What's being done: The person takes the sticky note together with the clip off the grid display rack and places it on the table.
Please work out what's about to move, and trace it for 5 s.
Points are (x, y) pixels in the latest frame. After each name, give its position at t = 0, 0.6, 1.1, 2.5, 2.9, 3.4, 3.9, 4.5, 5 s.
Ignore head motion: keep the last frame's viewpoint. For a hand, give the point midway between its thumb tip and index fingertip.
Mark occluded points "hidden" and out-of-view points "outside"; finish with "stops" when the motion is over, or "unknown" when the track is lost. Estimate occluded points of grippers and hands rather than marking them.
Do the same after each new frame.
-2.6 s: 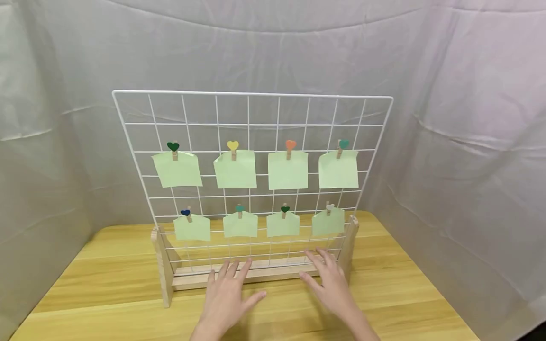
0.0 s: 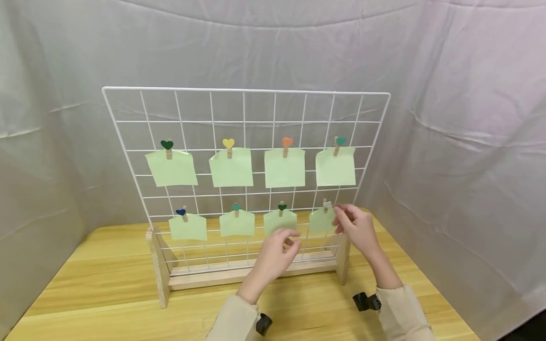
light green sticky note: (322, 221) (322, 221) (322, 221) (326, 223) (326, 223) (326, 224) (328, 225) (332, 230) (330, 241)
white heart clip: (327, 206) (327, 206) (327, 207) (327, 207) (327, 207) (327, 207) (330, 206) (341, 205) (350, 216)
left hand: (303, 239) (311, 231) (318, 227) (317, 222) (317, 220) (315, 219) (315, 222) (316, 229) (314, 243)
right hand: (336, 210) (331, 201) (326, 200) (324, 201) (326, 202) (327, 202) (332, 199) (344, 199) (352, 212)

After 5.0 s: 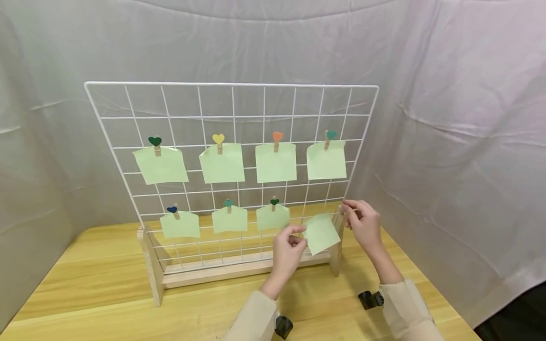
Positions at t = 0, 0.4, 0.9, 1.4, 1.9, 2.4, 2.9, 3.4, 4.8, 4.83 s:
light green sticky note: (322, 234) (326, 245) (330, 257) (332, 270) (336, 281) (339, 288) (343, 293) (347, 294) (351, 295) (351, 295)
white heart clip: (341, 208) (343, 219) (346, 234) (347, 252) (350, 262) (354, 269) (359, 275) (360, 280) stops
left hand: (307, 236) (310, 247) (316, 260) (317, 272) (322, 279) (325, 284) (329, 289) (335, 293) (334, 286) (333, 285)
right hand: (344, 205) (345, 218) (351, 232) (351, 248) (352, 260) (356, 266) (361, 270) (362, 275) stops

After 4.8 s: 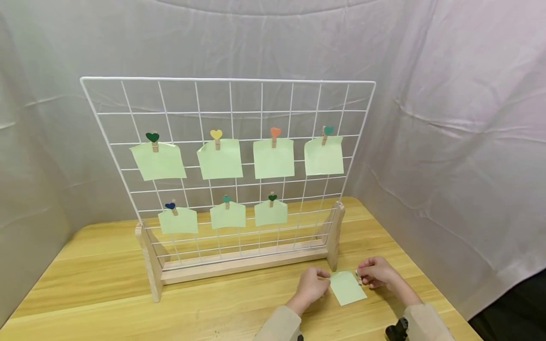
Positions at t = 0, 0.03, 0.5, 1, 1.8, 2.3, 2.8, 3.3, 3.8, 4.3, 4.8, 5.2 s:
left hand: (331, 280) (331, 279) (324, 271) (314, 262) (297, 247) (283, 238) (271, 229) (260, 223) (259, 218) stops
right hand: (359, 270) (359, 270) (352, 260) (338, 252) (312, 239) (301, 228) (289, 212) (280, 200) (276, 193) (273, 192) stops

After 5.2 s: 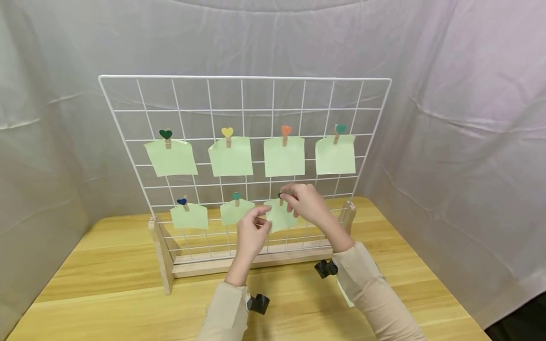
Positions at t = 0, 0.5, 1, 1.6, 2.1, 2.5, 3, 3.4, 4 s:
light green sticky note: (281, 216) (281, 216) (281, 217) (284, 220) (287, 226) (286, 231) (293, 240) (299, 248) (304, 255)
dark green heart clip: (281, 198) (281, 198) (280, 197) (285, 197) (290, 206) (299, 214) (307, 226) (312, 234) (322, 250)
left hand: (272, 215) (274, 216) (274, 217) (276, 222) (277, 228) (276, 233) (283, 243) (288, 250) (293, 257)
right hand: (281, 193) (282, 194) (281, 194) (287, 194) (293, 203) (302, 211) (311, 222) (316, 232) (326, 247)

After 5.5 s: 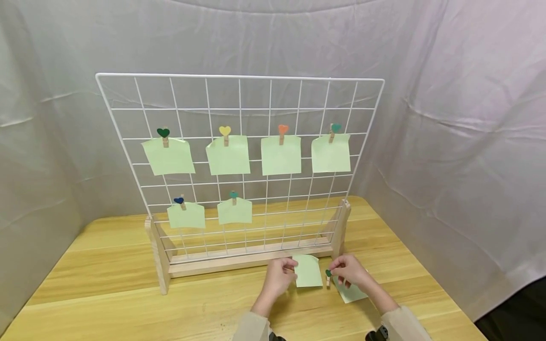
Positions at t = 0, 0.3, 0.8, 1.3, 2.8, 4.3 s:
light green sticky note: (307, 271) (309, 272) (312, 275) (312, 276) (303, 283) (303, 283)
left hand: (298, 272) (300, 273) (303, 276) (301, 278) (286, 258) (247, 234)
right hand: (331, 271) (332, 273) (332, 275) (332, 276) (308, 265) (269, 230)

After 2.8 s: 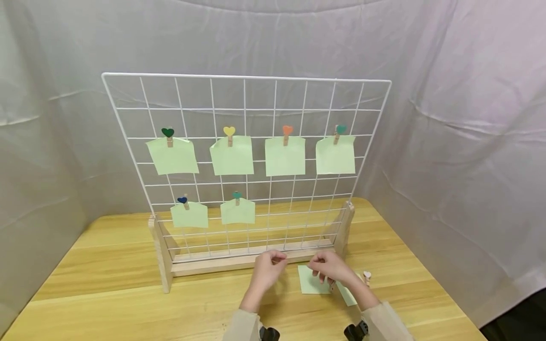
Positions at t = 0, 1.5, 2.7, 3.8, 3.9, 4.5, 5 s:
left hand: (288, 259) (250, 235) (225, 214) stops
right hand: (311, 266) (271, 231) (244, 201) (235, 192) stops

